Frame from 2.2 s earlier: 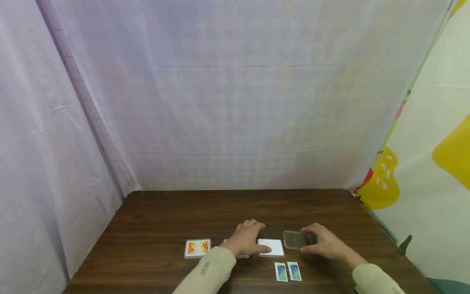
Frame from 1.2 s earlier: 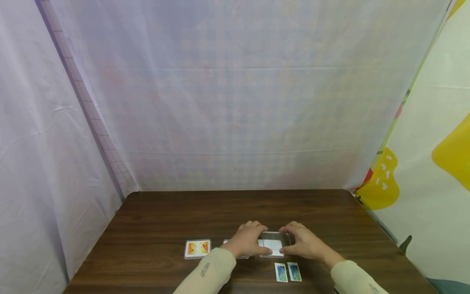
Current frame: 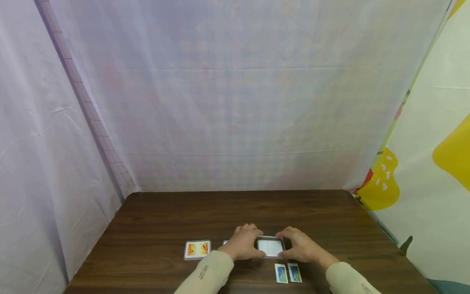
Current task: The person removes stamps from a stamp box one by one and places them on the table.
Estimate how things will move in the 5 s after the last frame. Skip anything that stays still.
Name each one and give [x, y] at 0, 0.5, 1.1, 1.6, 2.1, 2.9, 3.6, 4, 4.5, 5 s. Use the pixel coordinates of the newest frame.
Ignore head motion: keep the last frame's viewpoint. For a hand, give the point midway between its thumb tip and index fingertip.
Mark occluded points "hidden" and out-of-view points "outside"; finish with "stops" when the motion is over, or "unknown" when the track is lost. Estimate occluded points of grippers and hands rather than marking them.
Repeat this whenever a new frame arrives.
left hand: [270, 243] [269, 245] [269, 245] [269, 245] [269, 244] [270, 245] [270, 244] [268, 241] [261, 239] [251, 239]
right hand: [282, 243] [281, 245] [282, 246] [283, 246] [283, 245] [283, 246] [283, 245] [282, 240] [274, 235] [263, 236]

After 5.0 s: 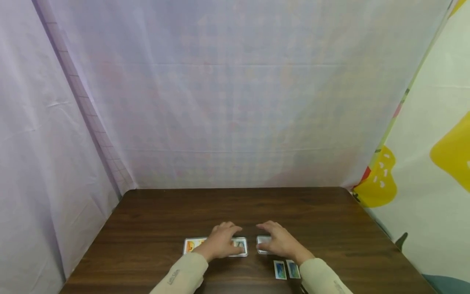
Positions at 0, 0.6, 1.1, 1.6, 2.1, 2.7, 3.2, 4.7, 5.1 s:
left hand: [250, 237] [238, 238] [237, 241] stops
right hand: [262, 233] [254, 238] [251, 243] stops

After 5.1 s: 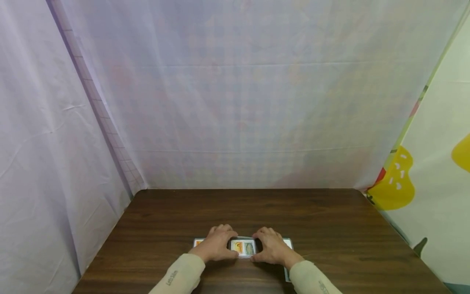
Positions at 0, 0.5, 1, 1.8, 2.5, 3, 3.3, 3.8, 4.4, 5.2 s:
clear plastic box lid: [242, 246] [238, 242] [234, 239] [233, 228] stops
left hand: [245, 243] [241, 239] [237, 237] [235, 227] [236, 225] [236, 224] [235, 223] [235, 221] [238, 225] [243, 236]

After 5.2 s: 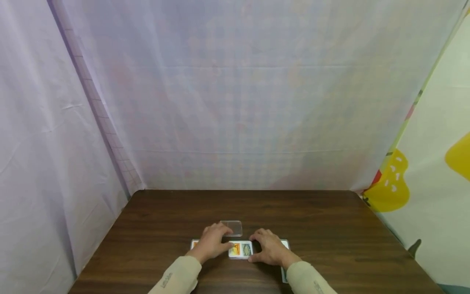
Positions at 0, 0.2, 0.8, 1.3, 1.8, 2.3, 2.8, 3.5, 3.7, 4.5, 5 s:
yellow and orange stamp: [236, 249] [236, 249] [237, 249] [236, 249] [235, 247] [234, 245] [234, 244] [233, 243] [233, 242] [234, 251] [233, 262]
left hand: [240, 237] [241, 238] [240, 241] [240, 242] [240, 241] [239, 238] [237, 237] [236, 238] [236, 238] [237, 246] [236, 255]

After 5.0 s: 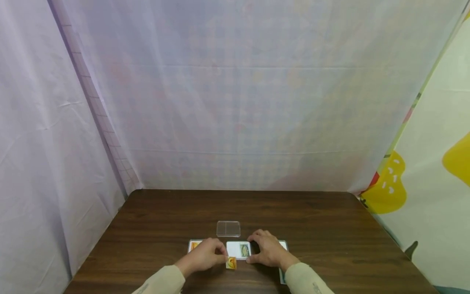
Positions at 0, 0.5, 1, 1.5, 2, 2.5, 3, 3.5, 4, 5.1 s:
left hand: [234, 256] [234, 263] [235, 261] [234, 260] [235, 255] [239, 246] [242, 240] [245, 239] [246, 239] [247, 243]

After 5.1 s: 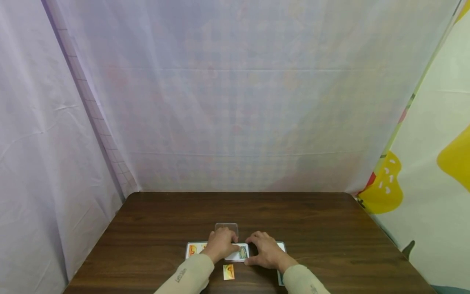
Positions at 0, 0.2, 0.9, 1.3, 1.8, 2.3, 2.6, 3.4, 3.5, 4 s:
gray-green stamp: [243, 252] [243, 252] [243, 252] [242, 252] [242, 251] [242, 249] [241, 248] [240, 248] [240, 246] [239, 243]

